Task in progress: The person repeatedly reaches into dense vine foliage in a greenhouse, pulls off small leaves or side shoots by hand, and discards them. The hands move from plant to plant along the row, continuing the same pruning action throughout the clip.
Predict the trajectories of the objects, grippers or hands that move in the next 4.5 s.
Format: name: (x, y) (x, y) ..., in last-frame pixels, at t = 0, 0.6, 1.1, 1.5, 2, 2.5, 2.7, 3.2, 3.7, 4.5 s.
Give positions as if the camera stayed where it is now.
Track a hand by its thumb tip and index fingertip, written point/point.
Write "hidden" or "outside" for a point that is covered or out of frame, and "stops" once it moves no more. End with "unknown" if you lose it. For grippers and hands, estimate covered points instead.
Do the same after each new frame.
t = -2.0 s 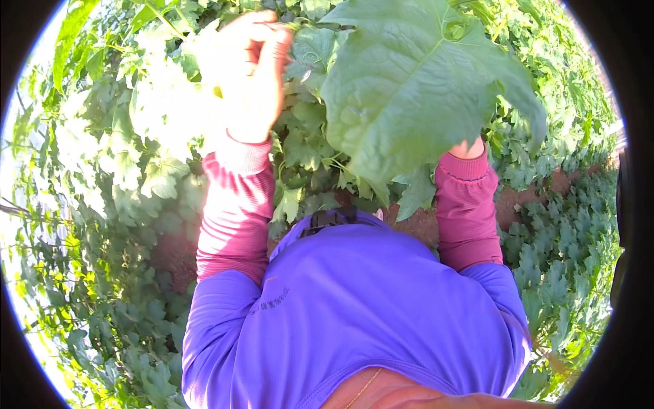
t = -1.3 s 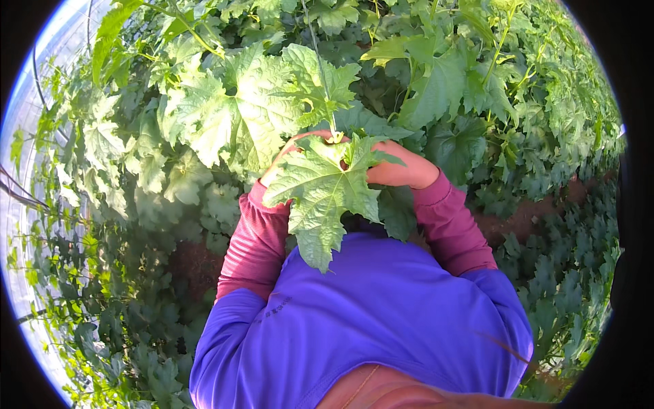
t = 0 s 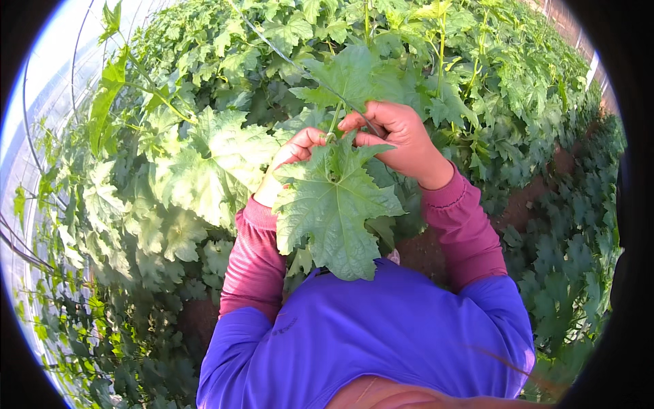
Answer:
leafy green vine shoot: (335, 143) (334, 127) (335, 94) (322, 88) (286, 89) (266, 81) (266, 79) (302, 92) (289, 116) (184, 177)
thin grey support string: (332, 92) (406, 83) (308, 95) (291, 88) (313, 89) (276, 64) (274, 64) (304, 71) hidden hidden
left hand: (313, 146)/(325, 141) (331, 145)/(332, 128) (303, 80)/(330, 64) (301, 104)/(247, 48) (283, 102)/(261, 65) (257, 96)/(263, 81) (265, 91)/(269, 78) (256, 114)/(256, 105) (296, 151)/(302, 146) (142, 221)/(153, 210)
right hand: (354, 138)/(350, 128) (397, 94)/(394, 85) (348, 141)/(339, 132) (363, 119)/(342, 113) (349, 94)/(338, 84) (259, 56)/(255, 58) (280, 52)/(276, 64) (328, 86)/(311, 67) (338, 132)/(338, 112) (221, 190)/(227, 189)

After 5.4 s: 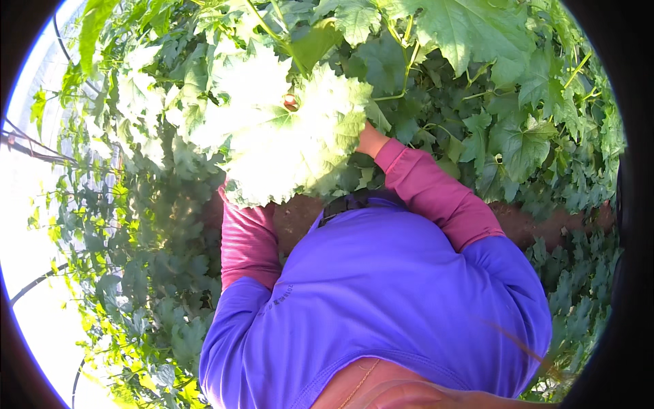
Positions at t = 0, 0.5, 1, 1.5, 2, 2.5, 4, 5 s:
leafy green vine shoot: (291, 82) (266, 74) (276, 75) (282, 73) (284, 81) (282, 64) (225, 39) (225, 39)
leafy green vine shoot: hidden hidden hidden hidden hidden hidden (280, 144) (262, 78)
left hand: (272, 132)/(269, 119) (271, 130)/(269, 117) (276, 125)/(276, 114) (259, 135)/(258, 123) (313, 137)/(314, 127) (281, 130)/(285, 120) (294, 164)/(307, 141) (247, 130)/(249, 119)
right hand: (331, 131)/(324, 114) (330, 141)/(325, 131) (331, 138)/(330, 130) (334, 136)/(331, 128) (328, 144)/(330, 134) (339, 143)/(333, 125) (329, 27)/(304, 20) (378, 83)/(366, 64)

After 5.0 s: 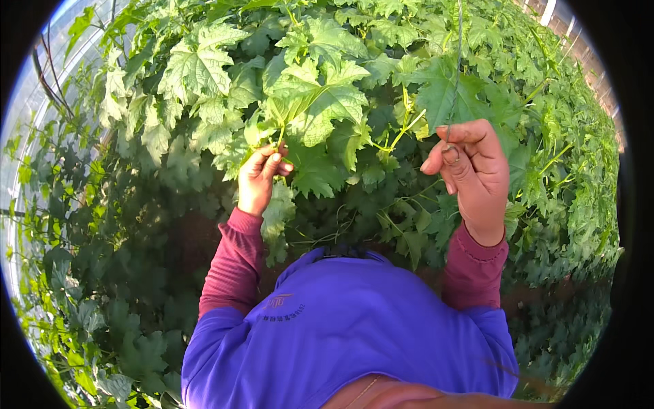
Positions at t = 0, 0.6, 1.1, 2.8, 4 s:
leafy green vine shoot: (291, 115) (377, 51) (344, 31) (298, 61) hidden
leafy green vine shoot: hidden hidden hidden (375, 127) (290, 158)
thin grey support string: (456, 92) (430, 99) (407, 106) hidden hidden
left hand: (277, 155)/(280, 146) (362, 70)/(368, 46) (372, 44)/(367, 27) (353, 151)/(353, 145) (263, 160)/(269, 160)
right hand: (451, 150)/(445, 136) (416, 54)/(421, 57) (406, 30)/(385, 20) (472, 154)/(476, 146) (370, 141)/(372, 133)

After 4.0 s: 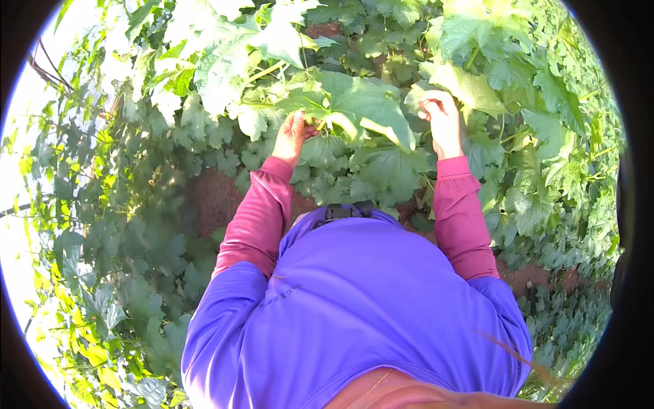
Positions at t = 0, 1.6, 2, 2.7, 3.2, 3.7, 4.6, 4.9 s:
leafy green vine shoot: (332, 112) (300, 97) (347, 113) (329, 141) (348, 117) (305, 36) outside outside
left hand: (302, 114)/(308, 114) (219, 62)/(218, 63) (357, 50)/(373, 33) (312, 131)/(334, 120) (320, 106)/(326, 102) (304, 5)/outside outside outside
right hand: (425, 104)/(428, 95) (355, 136)/(352, 132) (360, 146)/(358, 136) (415, 69)/(395, 66) unknown

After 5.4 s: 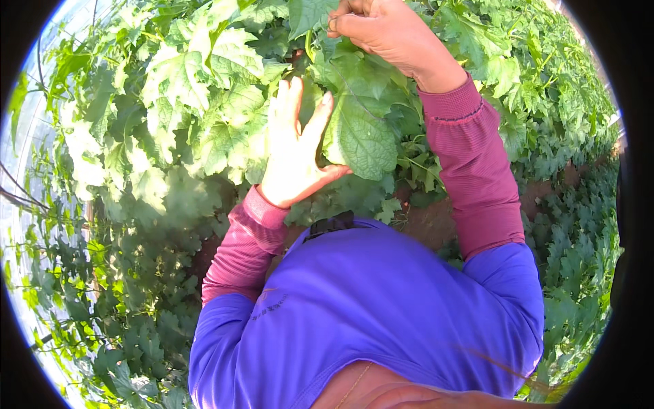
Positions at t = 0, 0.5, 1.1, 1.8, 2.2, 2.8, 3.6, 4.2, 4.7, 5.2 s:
leafy green vine shoot: (322, 61) (231, 101) (268, 105) (296, 101) (278, 116) (272, 134) (253, 125) (275, 98) (111, 114) (111, 114)
leafy green vine shoot: hidden hidden hidden hidden hidden hidden hidden hidden (297, 150) (287, 134)
thin grey support string: hidden (241, 202) (241, 202) (297, 178) (326, 166) (346, 167) (367, 163) hidden hidden hidden
left hand: (337, 165)/(338, 98) (179, 142)/(167, 134) (253, 162)/(218, 135) (289, 202)/(277, 192) (293, 223)/(286, 218) (311, 166)/(305, 162) (310, 172)/(303, 171) (299, 158)/(292, 143) (248, 187)/(251, 182) (221, 104)/(223, 97)
right hand: (335, 19)/outside (299, 161)/(286, 152) (291, 161)/(297, 158) (325, 156)/(318, 138) (315, 161)/(309, 142) (321, 161)/(314, 150) (326, 159)/(319, 152) (313, 137)/(314, 139) (333, 131)/(332, 125) (346, 143)/(347, 139)

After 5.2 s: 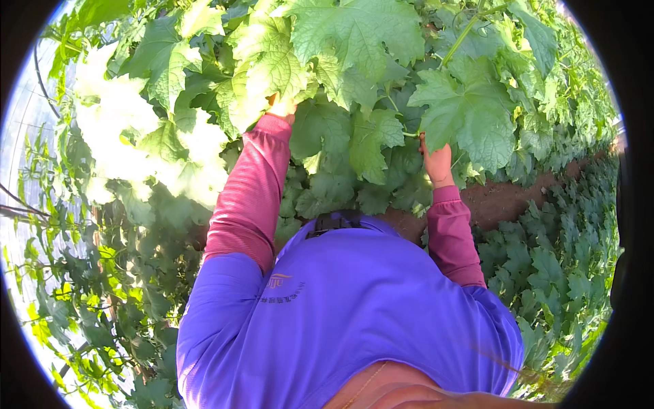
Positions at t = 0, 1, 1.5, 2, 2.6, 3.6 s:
leafy green vine shoot: (373, 123) (318, 143) (323, 143) (344, 141) (363, 123) (346, 134)
left hand: (299, 82)/(300, 74) (325, 166)/(325, 162) (330, 174)/(332, 162) (333, 145)/(340, 152) (331, 140)/(339, 139) (355, 169)/(353, 165)
right hand: (424, 136)/(423, 132) (397, 142)/(376, 132) (332, 161)/(335, 166) (352, 155)/(347, 163) (388, 171)/(378, 157) (359, 131)/(356, 123)

